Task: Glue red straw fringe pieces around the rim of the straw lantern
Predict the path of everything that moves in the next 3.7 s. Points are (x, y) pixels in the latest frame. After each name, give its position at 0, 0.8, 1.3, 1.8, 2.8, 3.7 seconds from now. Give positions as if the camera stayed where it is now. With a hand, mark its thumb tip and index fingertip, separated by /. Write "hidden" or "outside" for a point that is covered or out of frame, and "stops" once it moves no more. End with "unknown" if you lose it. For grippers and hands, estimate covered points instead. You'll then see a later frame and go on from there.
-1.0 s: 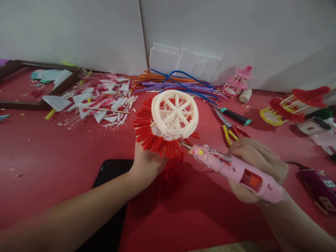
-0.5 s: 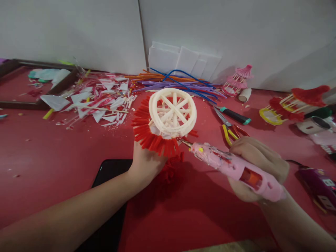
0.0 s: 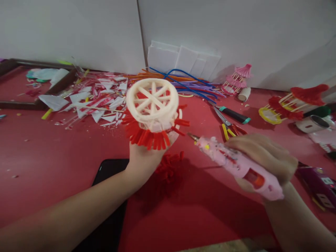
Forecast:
cream lantern with red fringe: (153, 113) (151, 111) hidden hidden (177, 129) (177, 131)
pink hot glue gun: (239, 166) (205, 145) stops
short red fringe piece: hidden hidden hidden (199, 153) (195, 152) (194, 156)
right hand: (234, 161)/(230, 152) (192, 170)/(185, 165) (189, 167)/(183, 170) (206, 162)/(199, 154) (206, 159)/(200, 151) (204, 161)/(197, 156)

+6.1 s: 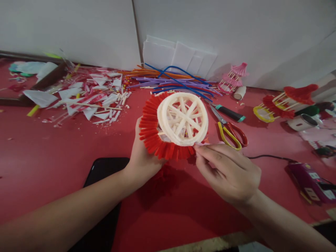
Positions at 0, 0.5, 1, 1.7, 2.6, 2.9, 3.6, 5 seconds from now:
cream lantern with red fringe: (176, 126) (174, 124) (173, 123) (165, 113) (170, 115) (177, 121) (178, 121) (181, 122)
right hand: (203, 153)/(196, 149) (203, 153)/(197, 150) (203, 154)/(196, 148) (180, 159)/(177, 151) (187, 162)/(182, 160) (199, 154)/(196, 149) (193, 155)/(191, 140) (199, 153)/(195, 152)

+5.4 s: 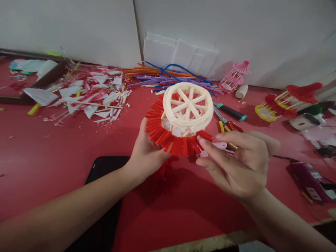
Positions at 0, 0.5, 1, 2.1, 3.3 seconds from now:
cream lantern with red fringe: (182, 119) (181, 120) (181, 121) (186, 125) hidden
right hand: (200, 156)/(203, 142) (205, 156)/(207, 146) (201, 149)/(195, 153) (198, 151)/(194, 163) (213, 142)/(216, 153)

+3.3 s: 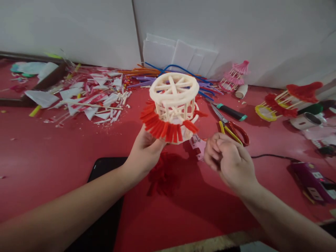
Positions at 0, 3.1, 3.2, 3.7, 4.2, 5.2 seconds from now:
cream lantern with red fringe: hidden (164, 110) (163, 110) (162, 109) (169, 112) (178, 118)
pink hot glue gun: (200, 147) (224, 156) (215, 151) (205, 139) (209, 141) (209, 141)
right hand: (213, 142)/(216, 154) (219, 155)/(223, 155) (215, 155)/(217, 151) (214, 143)/(206, 137) (180, 163)/(170, 158) (207, 166)/(195, 164)

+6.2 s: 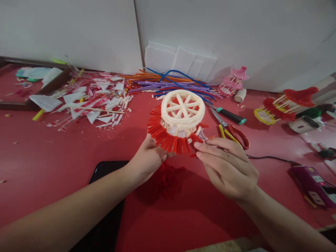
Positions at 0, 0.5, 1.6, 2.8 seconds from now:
cream lantern with red fringe: (178, 121) (181, 123) (185, 125) (184, 122)
short red fringe piece: (194, 141) (199, 147) stops
left hand: (172, 153)/(174, 136) (179, 152)/(177, 137) (189, 150)/(177, 120) (191, 147)/(185, 130)
right hand: (204, 158)/(196, 157) (208, 159)/(204, 157) (212, 153)/(205, 147) (210, 151)/(205, 148)

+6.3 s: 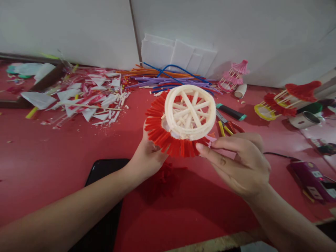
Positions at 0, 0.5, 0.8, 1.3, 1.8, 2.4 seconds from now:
left hand: (193, 145)/(191, 130) (193, 146)/(192, 138) (192, 147)/(192, 124) (192, 149)/(197, 131) (190, 151)/(191, 130) (191, 153)/(191, 129)
right hand: (202, 148)/(201, 151) (203, 150)/(202, 153) (200, 165)/(203, 148) (206, 163)/(204, 144) (206, 163)/(203, 144) (200, 167)/(195, 152)

